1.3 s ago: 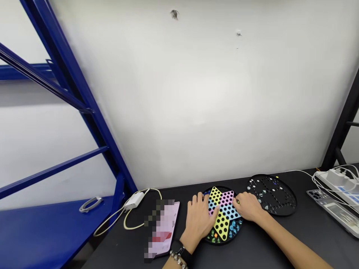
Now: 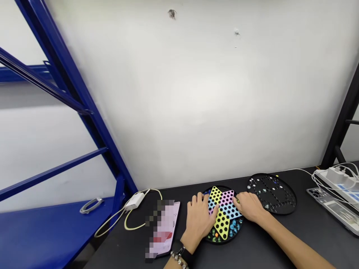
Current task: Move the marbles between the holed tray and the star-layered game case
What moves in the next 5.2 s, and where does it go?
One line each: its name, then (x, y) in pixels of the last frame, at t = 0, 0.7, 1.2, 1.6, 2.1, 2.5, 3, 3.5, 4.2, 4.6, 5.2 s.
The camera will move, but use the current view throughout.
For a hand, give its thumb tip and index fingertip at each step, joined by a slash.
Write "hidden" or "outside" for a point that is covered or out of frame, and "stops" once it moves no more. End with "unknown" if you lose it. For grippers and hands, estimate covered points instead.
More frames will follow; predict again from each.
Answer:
left hand: (215, 203)/(209, 197) (215, 204)/(209, 197) (218, 209)/(205, 203) (218, 206)/(206, 212) stops
right hand: (234, 196)/(239, 205) (255, 180)/(259, 189) (256, 179)/(256, 186) (235, 200)/(236, 201) (231, 198)/(234, 197) (232, 197)/(234, 201) (235, 197)/(238, 206) (237, 199)/(237, 204) (237, 196)/(241, 210) (248, 181)/(251, 196) (238, 197)/(233, 195)

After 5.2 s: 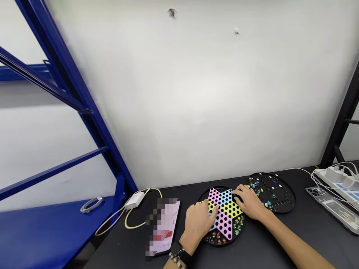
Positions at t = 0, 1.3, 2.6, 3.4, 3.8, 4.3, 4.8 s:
left hand: (215, 205)/(207, 209) (219, 208)/(210, 206) (219, 210)/(212, 203) stops
right hand: (237, 196)/(233, 194) (234, 200)/(234, 195) (236, 195)/(238, 202) (237, 195)/(239, 203) (237, 195)/(239, 200) (238, 190)/(241, 198) (251, 177)/(252, 184)

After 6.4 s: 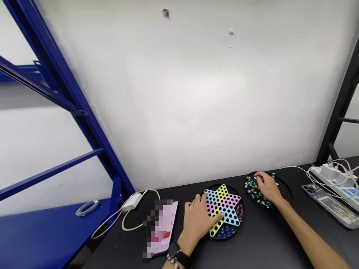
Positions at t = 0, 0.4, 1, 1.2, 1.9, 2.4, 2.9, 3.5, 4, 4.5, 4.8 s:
left hand: (221, 212)/(208, 196) (217, 207)/(207, 205) (215, 207)/(208, 205) (215, 206)/(208, 205) (215, 207)/(208, 204) (215, 207)/(208, 204) (216, 207)/(208, 204) (216, 207)/(208, 204) (217, 210)/(212, 205) (219, 213)/(213, 198) (219, 213)/(214, 200)
right hand: (258, 177)/(255, 178) (234, 197)/(235, 197) (232, 192)/(234, 194) (233, 191)/(234, 195) (235, 193)/(236, 196) (235, 195)/(238, 201) (235, 194)/(239, 204) (238, 188)/(244, 203) (256, 180)/(260, 192) (249, 182)/(251, 185) (244, 187)/(246, 189)

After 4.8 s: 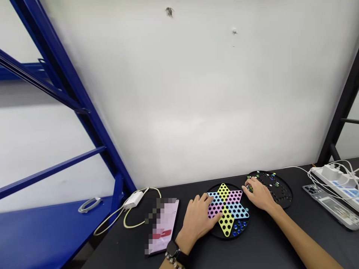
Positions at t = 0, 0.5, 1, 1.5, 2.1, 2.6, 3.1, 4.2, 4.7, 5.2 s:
round black game case with colorful star board: (225, 209) (226, 211) (221, 216) stops
left hand: (220, 212)/(215, 199) (223, 214)/(212, 202) (223, 209)/(206, 212) (224, 208)/(211, 219) (222, 208)/(213, 219) (222, 208)/(213, 219) (222, 208)/(213, 220) stops
right hand: (244, 186)/(247, 189) (243, 189)/(245, 194) (239, 192)/(241, 197) (234, 198)/(235, 199) (234, 198)/(236, 204) (236, 198)/(238, 207) (235, 201)/(240, 210) (237, 193)/(239, 205) (236, 192)/(238, 203) (258, 177)/(259, 185)

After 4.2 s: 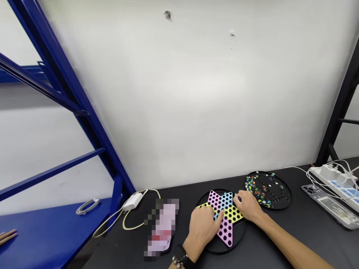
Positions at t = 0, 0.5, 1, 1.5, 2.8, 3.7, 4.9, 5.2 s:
round black game case with colorful star board: (221, 218) (221, 218) (221, 218) (222, 205) stops
left hand: (221, 208)/(212, 222) (221, 209)/(212, 222) (220, 209)/(212, 224) (224, 215)/(217, 209) (226, 215)/(225, 208) (225, 215)/(226, 209) stops
right hand: (236, 193)/(239, 206) (235, 193)/(238, 204) (257, 178)/(258, 185) (234, 200)/(232, 193) (265, 182)/(265, 181) (268, 172)/(269, 175) (257, 189)/(260, 192) (258, 185)/(261, 190)

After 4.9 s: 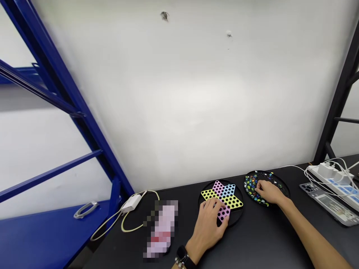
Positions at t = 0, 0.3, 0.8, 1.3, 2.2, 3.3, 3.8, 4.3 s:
right hand: (256, 188)/(259, 192) (257, 185)/(260, 189) (251, 185)/(258, 191) (253, 192)/(255, 194) (253, 176)/(254, 180) stops

